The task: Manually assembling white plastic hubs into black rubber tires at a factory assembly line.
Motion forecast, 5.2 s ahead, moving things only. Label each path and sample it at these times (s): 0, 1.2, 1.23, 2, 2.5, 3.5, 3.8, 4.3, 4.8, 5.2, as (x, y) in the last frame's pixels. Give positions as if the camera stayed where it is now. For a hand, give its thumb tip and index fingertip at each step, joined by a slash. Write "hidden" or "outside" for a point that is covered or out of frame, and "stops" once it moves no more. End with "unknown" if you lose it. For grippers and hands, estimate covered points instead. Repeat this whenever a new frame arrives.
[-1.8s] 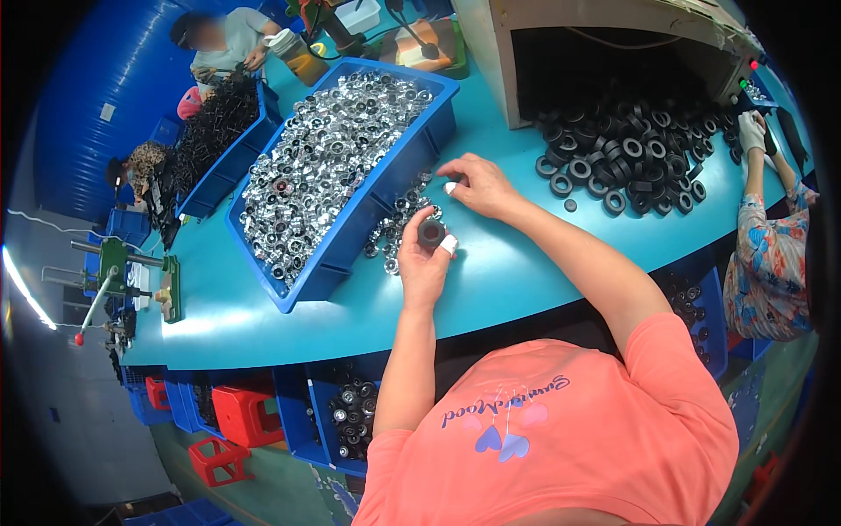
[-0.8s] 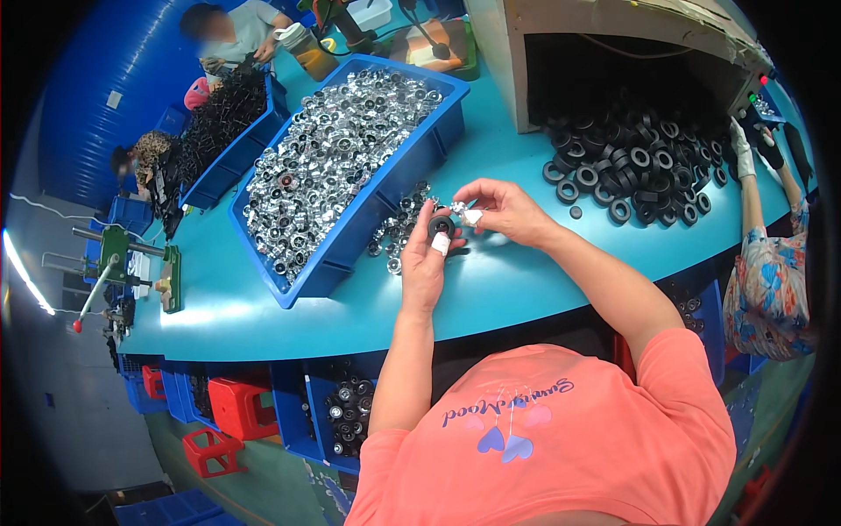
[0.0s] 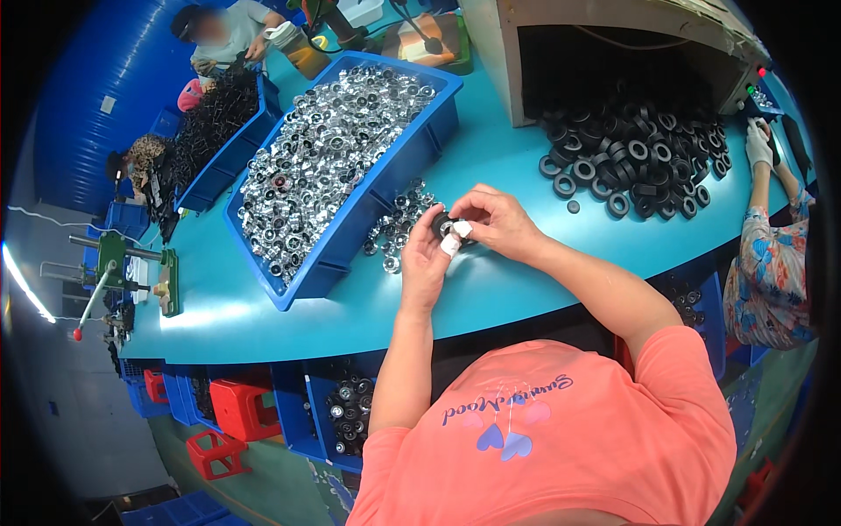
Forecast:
black rubber tire: (443, 225) (442, 226) (441, 225) (444, 243) (414, 246) (377, 413) (382, 404) (413, 384) (456, 317) (514, 200)
shiny silver wheel hub: (448, 226) hidden hidden (485, 362) hidden hidden hidden hidden hidden hidden
left hand: (455, 237)/(443, 207) (439, 231)/(438, 208) (438, 231)/(436, 208) (425, 221)/(445, 213) (390, 241)/(412, 228) (358, 412)/(370, 399) (362, 403)/(375, 390) (389, 381)/(405, 367) (440, 301)/(455, 298) (509, 190)/(515, 177)
right hand: (463, 227)/(454, 218) (447, 239)/(442, 222) (447, 239)/(441, 222) (450, 237)/(443, 237) (469, 214)/(461, 212) (505, 395)/(496, 386) (509, 386)/(501, 376) (512, 374)/(505, 366) (574, 377)/(557, 371) (568, 220)/(559, 198)

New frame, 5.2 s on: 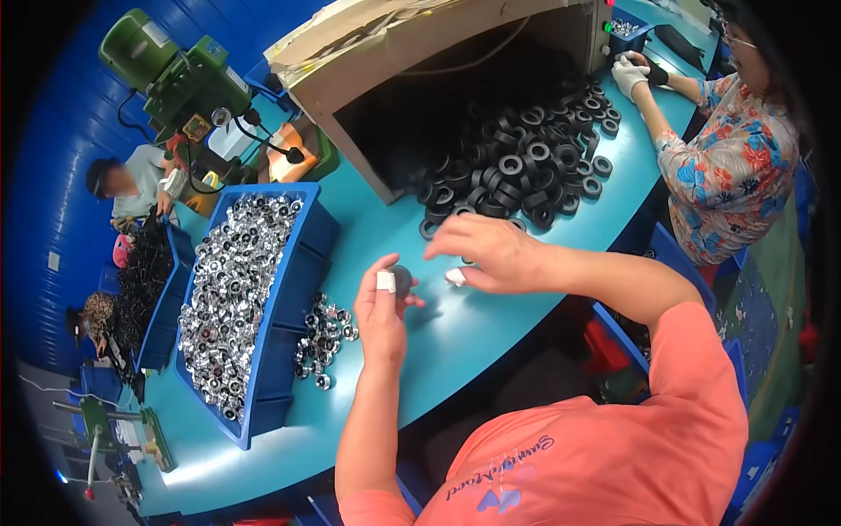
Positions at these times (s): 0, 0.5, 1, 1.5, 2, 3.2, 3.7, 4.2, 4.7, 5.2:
black rubber tire: (399, 281) (430, 280) (437, 287) (434, 280) (402, 269) (418, 331) (422, 332) (410, 333) (397, 340) (371, 325)
black rubber tire: hidden hidden hidden hidden (404, 137) (381, 279) stops
left hand: (389, 275)/(394, 258) (449, 298)/(430, 266) (452, 306)/(439, 270) (450, 298)/(436, 264) (420, 278)/(400, 250) (441, 344)/(410, 315) (441, 345)/(414, 319) (433, 342)/(405, 316) (423, 345)/(386, 320) (395, 333)/(361, 306)
right hand: (456, 277)/(436, 261) (361, 131)/(356, 123) (330, 100)/(330, 87) (359, 113)/(360, 97) (421, 158)/(415, 143) (369, 223)/(364, 213) (417, 160)/(405, 145) (388, 146)/(382, 138) (356, 317)/(337, 312) (364, 322)/(351, 315)

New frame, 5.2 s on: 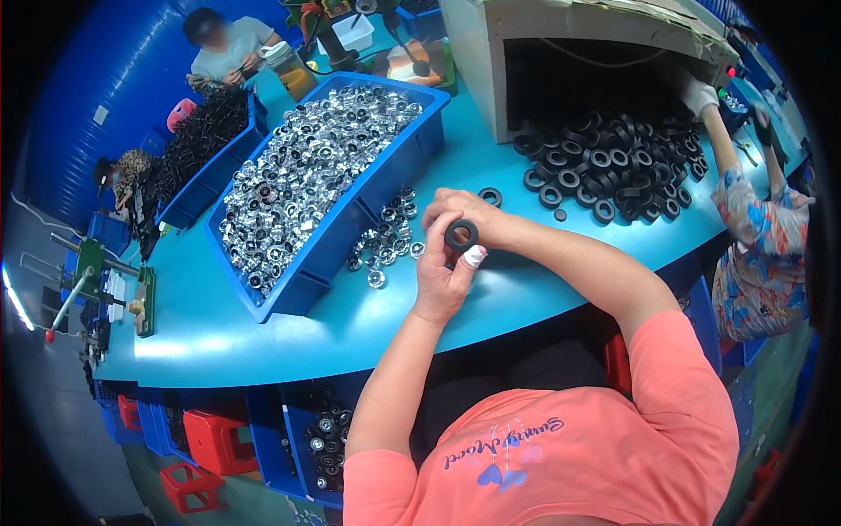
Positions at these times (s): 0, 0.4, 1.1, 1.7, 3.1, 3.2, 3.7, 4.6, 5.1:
black rubber tire: (461, 235) (451, 227) (444, 222) (449, 229) (448, 224) (448, 223) (445, 230) (446, 230) (445, 224)
shiny silver wheel hub: hidden (465, 194) (462, 206) (460, 226) (448, 227) (448, 227) (445, 233) (446, 232) (445, 226)
left hand: (483, 252)/(459, 214) (471, 241)/(445, 208) (462, 236)/(441, 204) (464, 241)/(448, 208) (453, 230)/(447, 205) (455, 230)/(448, 204) (451, 234)/(445, 214) (451, 231)/(446, 211) (449, 227)/(448, 207)
right hand: (441, 237)/(429, 226) (467, 201)/(457, 191) (469, 213)/(458, 194) (468, 236)/(458, 221) (463, 239)/(446, 218) (463, 238)/(447, 217) (461, 244)/(446, 223) (460, 240)/(446, 219) (463, 239)/(449, 217)

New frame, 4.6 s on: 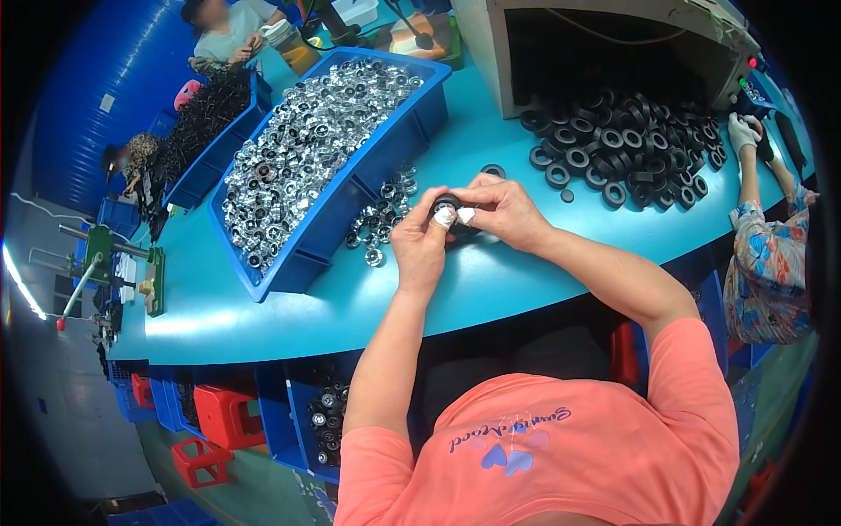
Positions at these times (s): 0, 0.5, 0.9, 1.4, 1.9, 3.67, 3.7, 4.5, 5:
left hand: (451, 208)/(447, 188) (449, 205)/(449, 184) (450, 205)/(448, 190) (450, 204)/(450, 186) (467, 219)/(457, 183) (453, 207)/(449, 179) (452, 206)/(448, 179) (448, 207)/(446, 190) (464, 220)/(454, 183)
right hand: (460, 219)/(446, 196) (463, 217)/(449, 195) (460, 221)/(449, 200) (463, 206)/(447, 197) (458, 209)/(450, 198) (463, 189)/(451, 189) (463, 190)/(451, 189) (460, 204)/(449, 203) (460, 207)/(452, 197)

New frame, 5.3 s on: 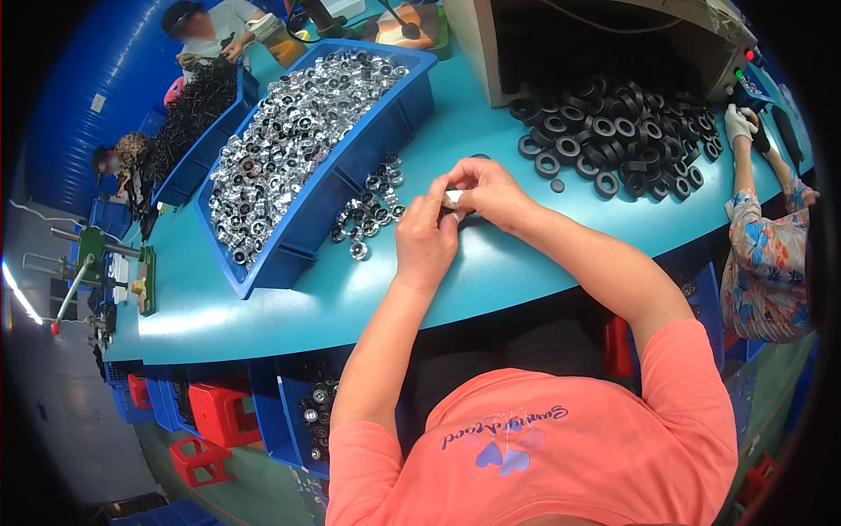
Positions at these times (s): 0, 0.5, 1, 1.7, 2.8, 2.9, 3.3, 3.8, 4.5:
black rubber tire: (448, 204) (435, 194) (433, 194) (421, 189) (437, 188) (438, 188) (382, 250) hidden hidden
black rubber tire: (480, 159) (480, 159) (480, 159) (480, 159) (480, 159) (480, 159) (480, 159) (478, 167) (394, 188)
shiny silver wheel hub: (438, 194) (435, 194) (433, 194) (420, 189) (437, 188) (439, 188) (382, 250) hidden hidden
left hand: (445, 215)/(447, 178) (454, 208)/(435, 172) (454, 208)/(440, 175) (443, 196)/(427, 173) (442, 206)/(425, 172) (442, 206)/(426, 171) (391, 271)/(370, 229) (349, 362)/(335, 332) (367, 190)/(386, 164)
right hand: (448, 198)/(445, 189) (447, 182)/(437, 182) (446, 192)/(433, 181) (449, 193)/(426, 176) (451, 188)/(440, 183) (450, 189)/(441, 185) (490, 130)/(479, 131) (480, 187)/(462, 148) (442, 206)/(425, 175)

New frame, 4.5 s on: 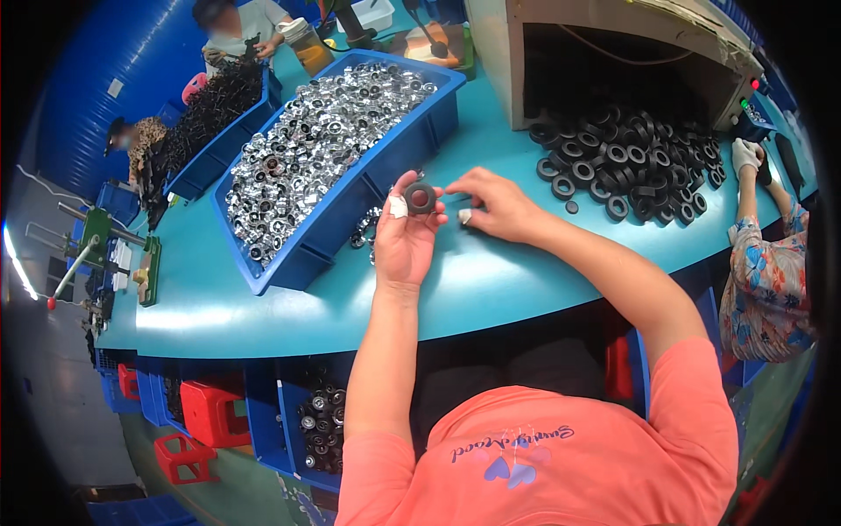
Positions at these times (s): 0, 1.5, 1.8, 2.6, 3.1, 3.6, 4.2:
black rubber tire: (419, 199) (419, 199) (421, 198) (438, 203) stops
shiny silver wheel hub: hidden (456, 188) (450, 189) (440, 204) (444, 197) (446, 204) (437, 204)
left hand: (394, 198)/(413, 175) (395, 199)/(411, 178) (397, 199)/(414, 178) (462, 213)/(434, 190) (446, 205)/(435, 187) stops
right hand: (462, 220)/(448, 189) (463, 202)/(448, 180) (461, 200)/(445, 180) (456, 216)/(438, 197) stops

